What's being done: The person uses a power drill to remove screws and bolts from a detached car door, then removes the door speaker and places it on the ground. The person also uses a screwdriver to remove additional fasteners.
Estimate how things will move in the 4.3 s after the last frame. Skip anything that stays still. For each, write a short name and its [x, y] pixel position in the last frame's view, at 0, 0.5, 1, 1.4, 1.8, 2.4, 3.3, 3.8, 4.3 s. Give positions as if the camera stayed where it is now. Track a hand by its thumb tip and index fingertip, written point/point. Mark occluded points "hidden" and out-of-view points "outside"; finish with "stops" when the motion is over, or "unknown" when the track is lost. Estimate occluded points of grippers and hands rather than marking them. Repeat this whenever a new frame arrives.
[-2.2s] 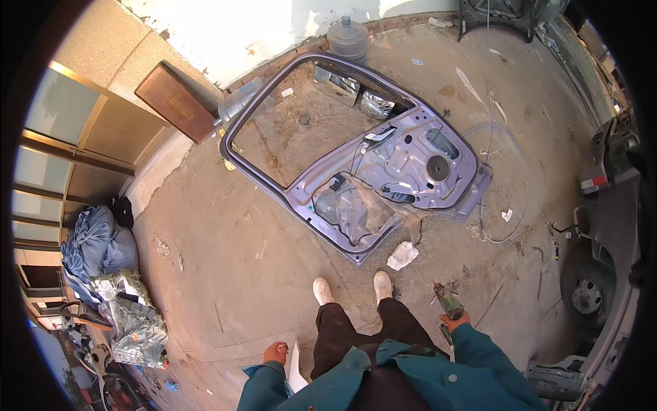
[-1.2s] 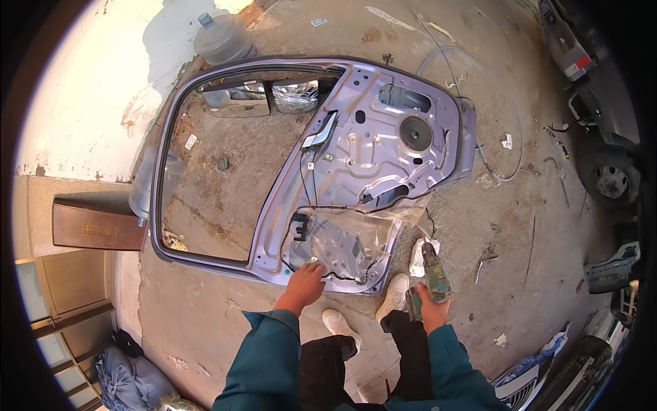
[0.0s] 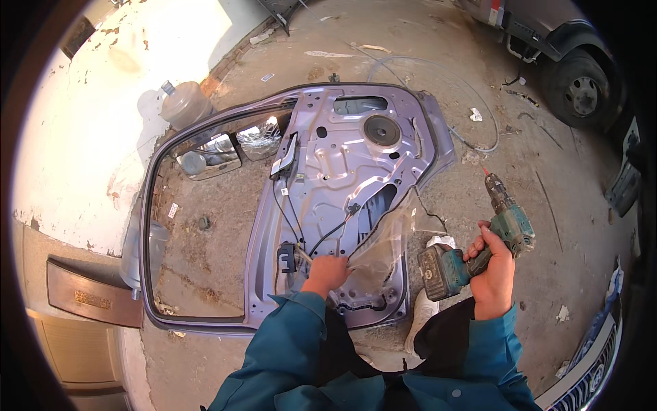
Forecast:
green cordless drill: [503, 228] [485, 220] [348, 243] [303, 239] [301, 235] [290, 232] [289, 230] [292, 229] [289, 235]
clear plastic sheet with black sealant edge: [378, 257] [371, 272] [330, 286] stops
left hand: [350, 270]/[340, 266] [345, 285]/[339, 279] [281, 291]/[276, 277] [288, 263]/[284, 243] [291, 264]/[284, 242] [291, 262]/[284, 242] [293, 260]/[286, 240] [292, 260]/[284, 241] [292, 250]/[285, 247]
right hand: [485, 229]/[480, 223] [470, 222]/[464, 216] [344, 262]/[345, 253] [309, 254]/[313, 241] [307, 249]/[310, 236] [300, 241]/[303, 229] [300, 226]/[298, 222] [306, 230]/[304, 222] [305, 232]/[304, 229]

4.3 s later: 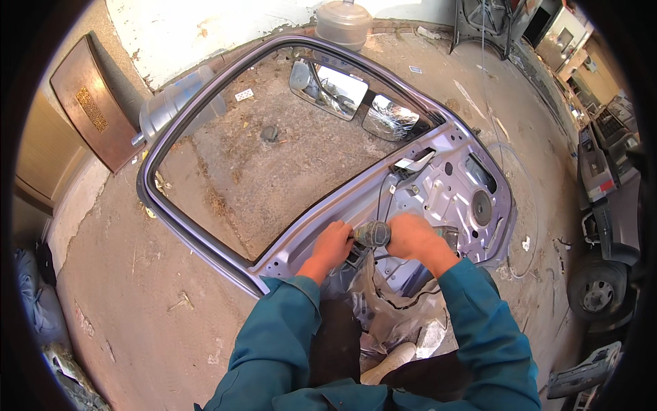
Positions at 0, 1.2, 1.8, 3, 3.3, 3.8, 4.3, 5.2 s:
green cordless drill: [376, 234] [378, 243] [357, 244] [379, 262] [377, 259] [388, 236] [426, 273] [352, 243]
left hand: [351, 241]/[349, 233] [324, 247]/[323, 243] [330, 255]/[328, 253] [331, 255]/[329, 253] [333, 256]/[330, 253] [332, 255]/[331, 251] [357, 258]/[343, 265] [355, 262]/[344, 265]
right hand: [396, 245]/[393, 241] [393, 255]/[395, 250] [379, 250]/[380, 246] [381, 279]/[386, 272] [383, 276]/[391, 269] [388, 254]/[395, 243] [417, 289]/[419, 278] [373, 248]/[374, 244]

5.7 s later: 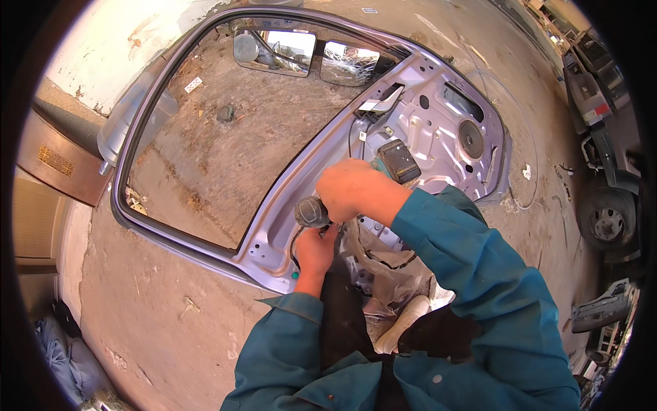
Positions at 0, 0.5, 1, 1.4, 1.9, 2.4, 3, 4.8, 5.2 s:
green cordless drill: [316, 211] [313, 211] [310, 216] [308, 217] [313, 215] [314, 216] [323, 216] [456, 253] [456, 252]
left hand: [337, 226]/[328, 228] [334, 225]/[326, 227] [330, 228]/[323, 222] [334, 226]/[326, 220] [335, 225]/[326, 228] [333, 228]/[332, 235] [323, 229]/[327, 227] [323, 220]/[322, 218] [323, 223]/[326, 220]
right hand: [345, 214]/[342, 206] [343, 215]/[340, 206] [342, 221]/[334, 208] [340, 221]/[330, 208] [343, 217]/[339, 205] [343, 214]/[340, 205] [352, 220]/[347, 210] [451, 271]/[453, 254] [451, 272]/[453, 254]

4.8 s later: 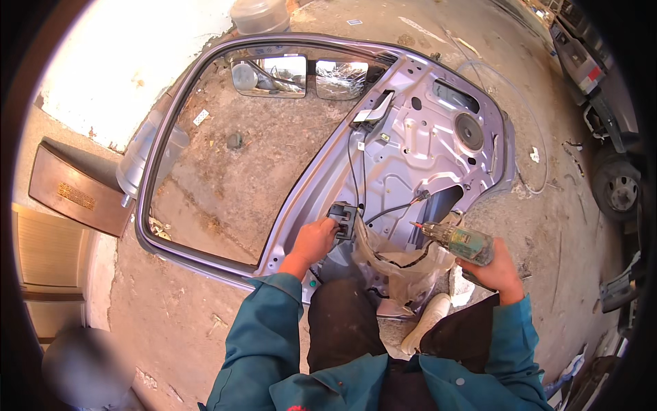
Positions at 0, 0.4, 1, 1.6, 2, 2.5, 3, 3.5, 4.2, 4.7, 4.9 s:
green cordless drill: [462, 244] [462, 243] [462, 242] [464, 244] [469, 245] [471, 248] [476, 250] [463, 245] [463, 248] [474, 254] [473, 255]
clear plastic sheet with black sealant edge: [400, 269] [400, 269] [400, 269] [400, 269] [400, 269] [400, 269] [400, 269] [400, 269] [400, 269] [388, 265] [387, 257]
small black bracket: [343, 220] [341, 219] [341, 220] [336, 219] [337, 217] [337, 219] [301, 229] [252, 328] hidden hidden hidden
left hand: [335, 229]/[333, 227] [334, 231]/[337, 228] [337, 232]/[335, 229] [337, 227]/[331, 227] [325, 216]/[321, 216] [323, 217]/[329, 222] [314, 243]/[309, 253] [259, 324]/[261, 332] [292, 253]/[288, 248] [344, 215]/[337, 211] [341, 215]/[332, 217]
right hand: [458, 262]/[459, 246] [458, 264]/[459, 245] [458, 262]/[458, 245] [461, 264]/[462, 245] [466, 266]/[468, 249] [469, 268]/[471, 250] [472, 270]/[473, 253] [463, 266]/[465, 250] [463, 269]/[465, 252] [475, 273]/[478, 257] [473, 275]/[476, 256]

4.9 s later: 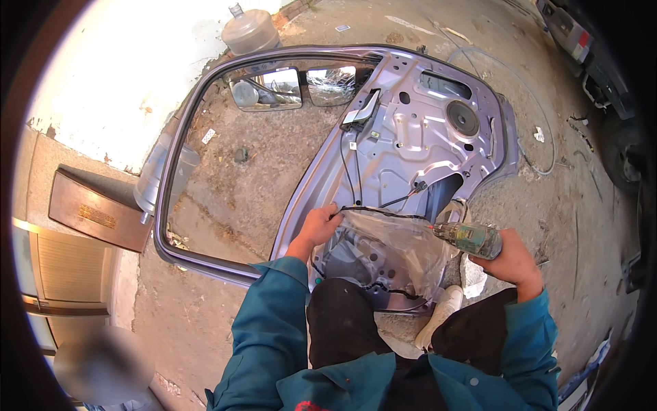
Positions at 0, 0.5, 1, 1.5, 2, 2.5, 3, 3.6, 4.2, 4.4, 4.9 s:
green cordless drill: [471, 239] [470, 228] [464, 233] [499, 239] hidden hidden hidden hidden hidden hidden hidden
clear plastic sheet with black sealant edge: [388, 250] [397, 265] [397, 278] [407, 258] [401, 267] [393, 277] [375, 271] [364, 273] [390, 268] [445, 291] [460, 285]
left hand: [342, 213]/[334, 217] [349, 280]/[339, 283] [371, 312]/[361, 312] [376, 249]/[363, 218] [365, 294]/[360, 290] [343, 282]/[338, 270] [278, 256]/[277, 255] [281, 256]/[279, 255] [280, 257]/[279, 258] [279, 256]/[277, 255] [273, 258]/[271, 256]
right hand: [472, 260]/[475, 241] [471, 248]/[473, 232] [470, 252]/[473, 238] [495, 261]/[499, 254] [479, 309]/[482, 303] [473, 219]/[471, 215] [334, 236]/[340, 238] [329, 224]/[334, 235] [368, 261]/[377, 271] [464, 281]/[477, 291] [518, 253]/[522, 273]

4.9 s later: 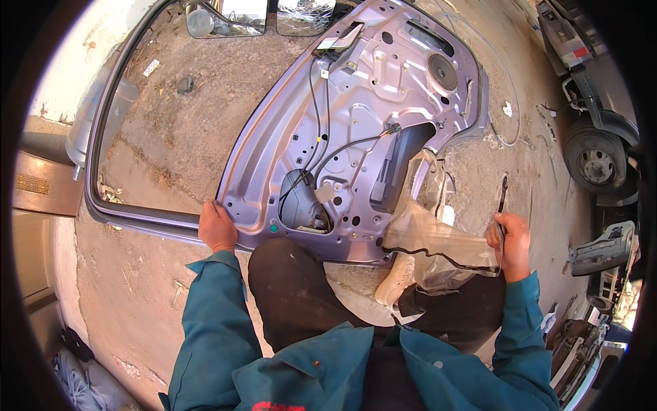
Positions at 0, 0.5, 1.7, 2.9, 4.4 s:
clear plastic sheet with black sealant edge: [436, 238] [438, 222] [430, 208] [429, 218] [429, 218]
left hand: [217, 204]/[215, 201] [216, 203]/[214, 201] [218, 200]/[216, 198] [209, 221]/[212, 215] [228, 188]/[223, 184]
right hand: [500, 212]/[503, 233] [494, 203]/[497, 212] [393, 222]/[397, 216] outside/[412, 404] [435, 379]/[441, 351]

